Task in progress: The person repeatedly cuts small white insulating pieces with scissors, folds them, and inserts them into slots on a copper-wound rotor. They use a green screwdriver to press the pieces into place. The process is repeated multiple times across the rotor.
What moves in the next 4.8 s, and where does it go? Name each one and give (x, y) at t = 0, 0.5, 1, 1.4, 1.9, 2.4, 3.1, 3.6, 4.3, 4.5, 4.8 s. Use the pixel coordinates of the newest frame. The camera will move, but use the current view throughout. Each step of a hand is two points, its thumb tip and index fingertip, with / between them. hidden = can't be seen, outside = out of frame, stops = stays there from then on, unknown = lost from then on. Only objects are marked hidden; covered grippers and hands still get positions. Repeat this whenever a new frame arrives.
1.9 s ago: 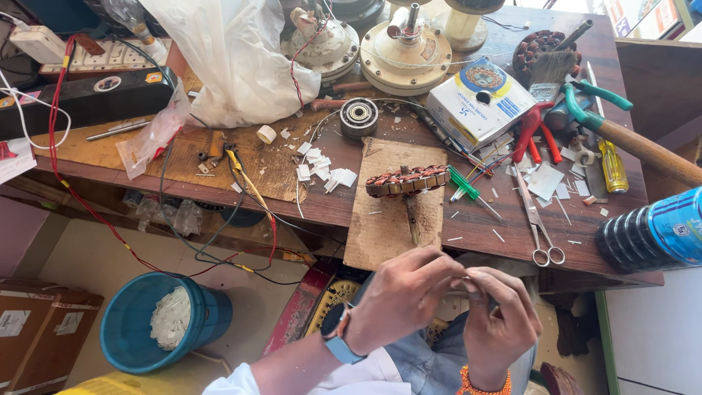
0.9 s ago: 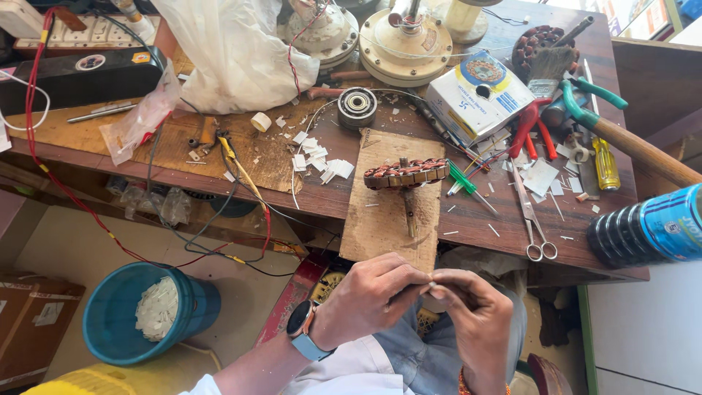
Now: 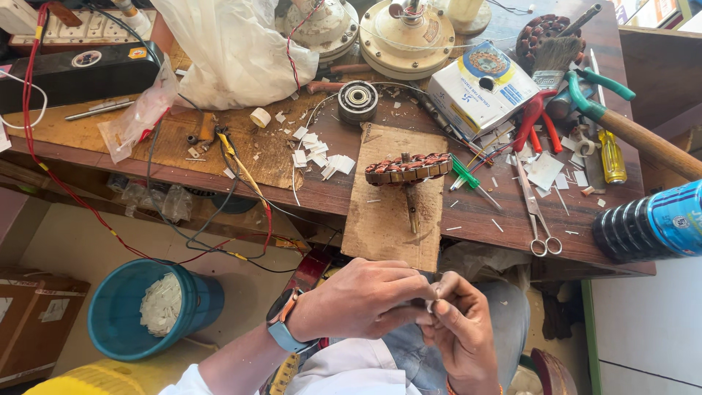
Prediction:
copper-wound rotor: (408, 170) (408, 170) (415, 173) (425, 183) (420, 171) (425, 169) (422, 168) (409, 162) (426, 161) (433, 159) (433, 154)
small white insulating piece: (431, 305) (442, 294) (459, 296) (474, 244) (447, 176) (445, 168) (445, 170) (428, 169) (435, 167) (435, 164) (432, 175)
left hand: (423, 321)/(427, 297) (430, 293)/(438, 284) (408, 187)/(420, 142) (425, 196)/(447, 158) (422, 182)/(438, 142) (424, 177)/(442, 148) (424, 177)/(449, 151) (422, 174)/(430, 147) (432, 174)/(439, 148) (435, 172)/(443, 146) (436, 167)/(441, 143)
right hand: (444, 301)/(441, 298) (448, 289)/(437, 285) (462, 301)/(461, 300) (476, 237)/(481, 238) (456, 175)/(456, 172) (452, 169)/(455, 160) (447, 173)/(455, 167) (439, 169)/(440, 163) (447, 169)/(444, 160) (451, 168)/(445, 160) (445, 162)/(437, 153)

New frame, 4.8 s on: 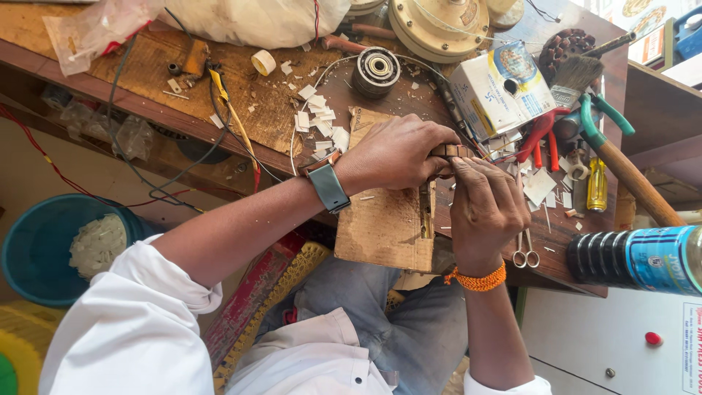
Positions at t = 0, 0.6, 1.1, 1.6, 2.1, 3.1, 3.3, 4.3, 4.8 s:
copper-wound rotor: (448, 153) (447, 161) (420, 197) (425, 198) (425, 196) (420, 187) (422, 189) (429, 188) (431, 188)
green screwdriver: (486, 177) (486, 177) (486, 177) (486, 177) (486, 177) (486, 177) (486, 177) (510, 238) (499, 241)
small white insulating piece: (446, 176) (436, 195) (427, 211) (430, 210) (432, 210) hidden hidden hidden hidden
left hand: (448, 167)/(457, 143) (444, 178)/(458, 151) (424, 223)/(441, 176) (423, 214)/(427, 178) (433, 212)/(427, 181) (406, 216)/(417, 188) (411, 212)/(416, 184) (434, 210)/(420, 188) (437, 212)/(422, 189)
right hand: (461, 166)/(460, 155) (459, 175)/(457, 169) (424, 216)/(446, 187) (430, 207)/(445, 183) (431, 207)/(444, 185) (478, 200)/(479, 182) (471, 186)/(484, 166) (489, 239)/(513, 230) (476, 242)/(495, 234)

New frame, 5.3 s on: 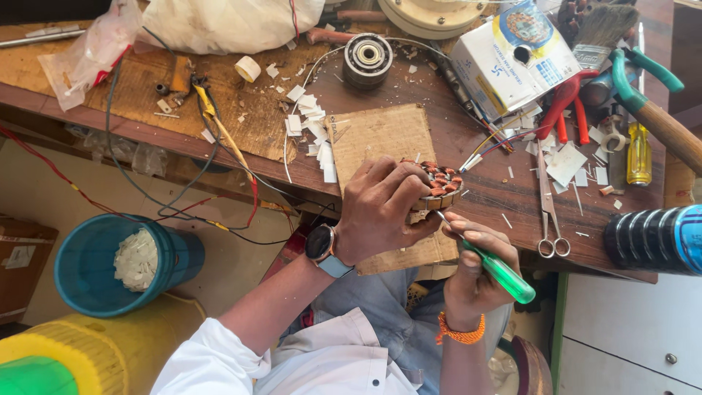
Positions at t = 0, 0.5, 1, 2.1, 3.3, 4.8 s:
copper-wound rotor: (434, 187) (432, 185) (427, 181) (422, 163) (425, 172) (417, 170)
green screwdriver: (490, 263) (535, 217) (500, 201) (530, 221) (480, 247) (482, 172)
left hand: (441, 212)/(425, 191) (441, 206)/(417, 188) (440, 207)/(434, 176) (406, 177)/(449, 134) (405, 189)/(454, 162) (294, 110)/(283, 102)
right hand: (471, 254)/(475, 231) (521, 214)/(515, 194) (478, 192)/(482, 175) (514, 217)/(516, 202) (458, 228)/(469, 218) (576, 188)/(569, 180)

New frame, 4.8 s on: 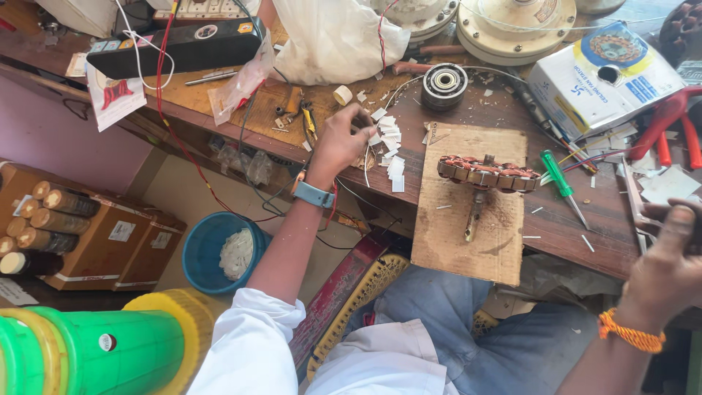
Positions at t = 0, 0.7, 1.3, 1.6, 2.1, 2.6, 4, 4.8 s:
steel scissors: (636, 208) (640, 223) (651, 307) (596, 317) (556, 337) (560, 329) (661, 371) (559, 317)
small white insulating piece: (374, 138) (328, 140) (472, 240) (563, 304) (559, 283) (562, 286) hidden (548, 283)
left hand: (377, 127)/(369, 121) (340, 136)/(333, 134) (446, 224)/(455, 217) (562, 291)/(570, 290) (562, 272)/(559, 273) (564, 275)/(561, 276) (558, 350)/(575, 344) (544, 278)/(546, 276)
right hand: (680, 211)/(672, 202) (647, 280)/(658, 280) (624, 319)/(640, 290) (537, 345)/(532, 326) outside/(505, 345) outside/(513, 348) (556, 338)/(576, 334) (521, 364)/(513, 325)

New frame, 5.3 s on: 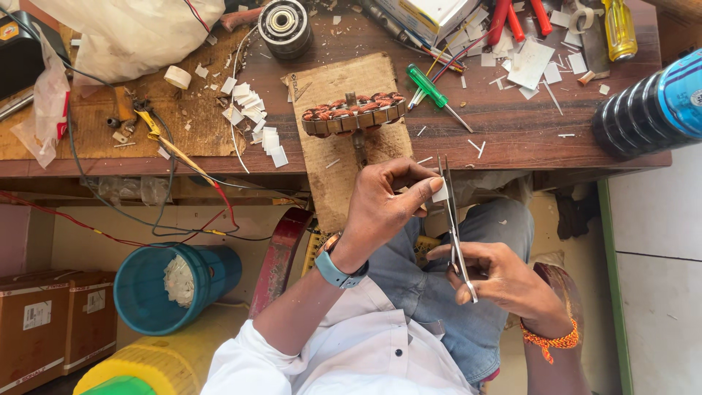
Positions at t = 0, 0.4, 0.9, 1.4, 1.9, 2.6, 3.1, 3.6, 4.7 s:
steel scissors: (453, 230) (458, 232) (473, 216) (568, 205) (578, 221) (460, 237) (469, 235) (475, 242) (534, 147)
small white insulating piece: (439, 191) (439, 190) (434, 157) (465, 187) (496, 243) (446, 180) (461, 191) (468, 192) (402, 189)
left hand: (437, 184)/(438, 183) (435, 181)/(438, 181) (428, 162)/(422, 153) (458, 195)/(459, 188) (494, 250)/(502, 227) (438, 178)/(440, 175) (455, 187)/(459, 182) (462, 186)/(464, 182) (385, 190)/(396, 180)
right hand: (454, 302)/(432, 261) (460, 289)/(444, 268) (460, 285)/(447, 241) (499, 226)/(505, 194) (511, 242)/(516, 225) (453, 304)/(434, 255) (462, 313)/(442, 263) (466, 322)/(445, 265) (525, 199)/(544, 156)

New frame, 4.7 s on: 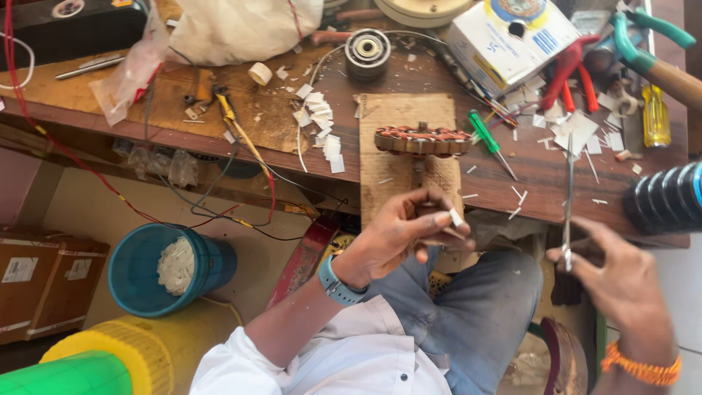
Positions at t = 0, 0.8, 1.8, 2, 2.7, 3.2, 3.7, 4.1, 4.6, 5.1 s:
steel scissors: (568, 208) (545, 168) stops
small white insulating piece: (456, 218) (454, 228) (469, 241) (479, 248) (467, 232) (467, 249) (466, 242) (469, 238) (455, 278) (466, 222)
left hand: (441, 216)/(450, 210) (446, 231)/(444, 227) (468, 243)/(466, 237) (473, 255)/(474, 236) (455, 239)/(464, 228) (457, 251)/(459, 243) (458, 245)/(459, 238) (461, 240)/(460, 233) (443, 289)/(453, 263) (435, 231)/(445, 198)
right hand: (552, 254)/(574, 219) (458, 234)/(466, 222) (471, 240)/(474, 234) (484, 248)/(481, 239) (471, 236)/(479, 225) (465, 253)/(475, 245) (471, 244)/(476, 233) (466, 242)/(477, 233) (466, 273)/(463, 270) (468, 222)/(480, 215)

